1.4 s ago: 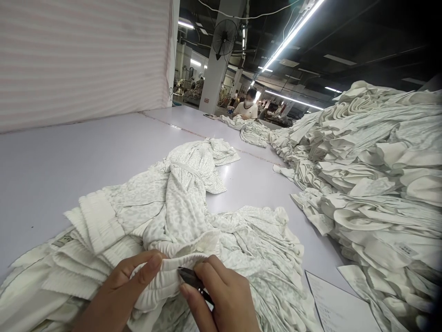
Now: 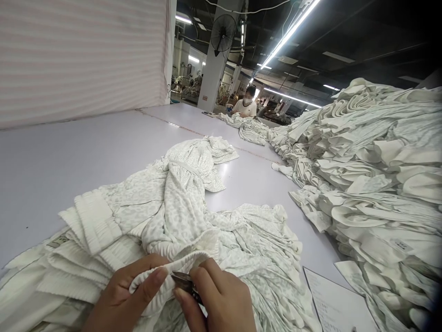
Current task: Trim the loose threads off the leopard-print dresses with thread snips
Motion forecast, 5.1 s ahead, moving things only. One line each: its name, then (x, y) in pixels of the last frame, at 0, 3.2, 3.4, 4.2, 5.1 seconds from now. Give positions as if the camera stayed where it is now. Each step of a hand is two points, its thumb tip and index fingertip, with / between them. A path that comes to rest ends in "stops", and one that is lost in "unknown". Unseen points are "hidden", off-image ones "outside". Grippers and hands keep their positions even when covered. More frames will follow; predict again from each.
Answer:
black thread snips: (186, 284) (224, 231) (168, 233) (188, 250) (184, 238)
pale leopard-print dress: (177, 240) (246, 217) stops
pale leopard-print dress: (116, 207) (116, 207) (149, 224) (179, 224) (178, 218)
right hand: (180, 290)/(185, 287) (209, 225)/(210, 229) (149, 261)/(159, 233) (178, 254)/(181, 255) (177, 241)/(186, 251)

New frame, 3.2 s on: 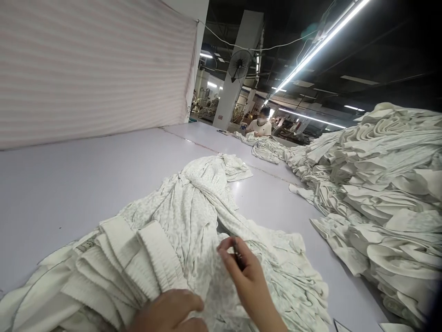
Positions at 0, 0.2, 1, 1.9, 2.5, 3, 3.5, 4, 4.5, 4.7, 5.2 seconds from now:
black thread snips: (237, 256) (181, 250) (200, 272) (197, 258) (198, 254) (215, 226) (222, 226) (244, 227) (225, 274) (221, 280) (223, 324)
pale leopard-print dress: (169, 235) (165, 239) (192, 244) (193, 238) (192, 235) (196, 245) (202, 244) (209, 244) (207, 229) (205, 229) (208, 236)
right hand: (222, 247)/(222, 252) (162, 278)/(173, 249) (190, 276)/(193, 276) (189, 260)/(197, 274) (186, 263)/(199, 265) (209, 232)/(208, 229) (213, 232)/(213, 229) (232, 227)/(230, 231) (207, 277)/(210, 269) (209, 279)/(209, 275) outside/(212, 331)

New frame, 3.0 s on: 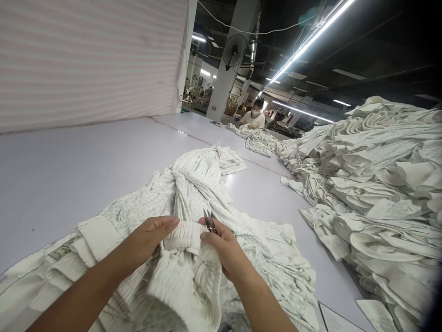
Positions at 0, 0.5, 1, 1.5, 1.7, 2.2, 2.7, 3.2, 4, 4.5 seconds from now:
black thread snips: (210, 224) (217, 224) (240, 224) (221, 277) (217, 284) outside (203, 277) (198, 284) (185, 284) hidden
pale leopard-print dress: (189, 244) (196, 243) (204, 243) (201, 228) (200, 228) (203, 236) (199, 234) (198, 233) (197, 235) (197, 238)
left hand: (180, 213)/(187, 232) (188, 272)/(186, 260) (176, 259)/(177, 262) (188, 262)/(191, 249) (187, 257)/(191, 242) (179, 263)/(194, 250) (185, 259)/(189, 245) (185, 258)/(186, 242) (187, 264)/(183, 242) (185, 256)/(182, 239)
right hand: (204, 232)/(203, 227) (207, 231)/(208, 227) (228, 224)/(225, 227) (202, 282)/(205, 274) (204, 283)/(203, 280) outside (192, 285)/(195, 281) (187, 297)/(192, 292) (174, 295)/(182, 297) unknown

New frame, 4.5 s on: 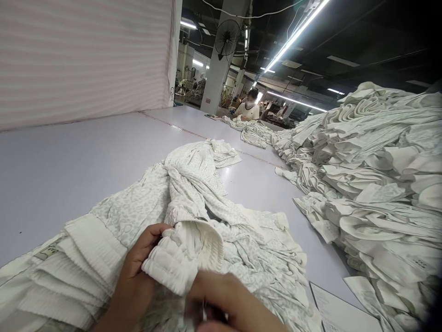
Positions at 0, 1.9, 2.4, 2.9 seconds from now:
black thread snips: hidden (204, 257) (195, 255) (198, 251)
pale leopard-print dress: (188, 231) (191, 223) (187, 221) (187, 222)
left hand: (175, 249)/(172, 233) (176, 224)/(178, 225) unknown

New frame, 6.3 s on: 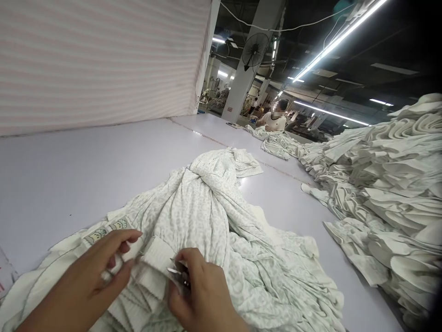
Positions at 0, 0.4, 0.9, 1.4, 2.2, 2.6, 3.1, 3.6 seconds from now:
black thread snips: (182, 275) (238, 298) (210, 286) (211, 286) (231, 269) (237, 235) (234, 234) (241, 251)
pale leopard-print dress: (167, 247) (204, 245) (201, 243) (204, 245) (210, 246) (210, 246) (211, 246) (207, 248)
right hand: (175, 290)/(175, 262) (229, 302)/(218, 283) (198, 297)/(207, 298) (200, 291)/(209, 298) (218, 270)/(218, 259) (225, 235)/(227, 241) (221, 234)/(223, 233) (227, 251)/(230, 244)

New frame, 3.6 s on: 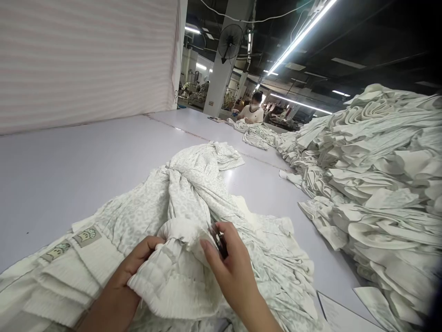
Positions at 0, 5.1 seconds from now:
black thread snips: (219, 242) (173, 284)
right hand: (205, 244)/(209, 237) (167, 289)/(170, 296)

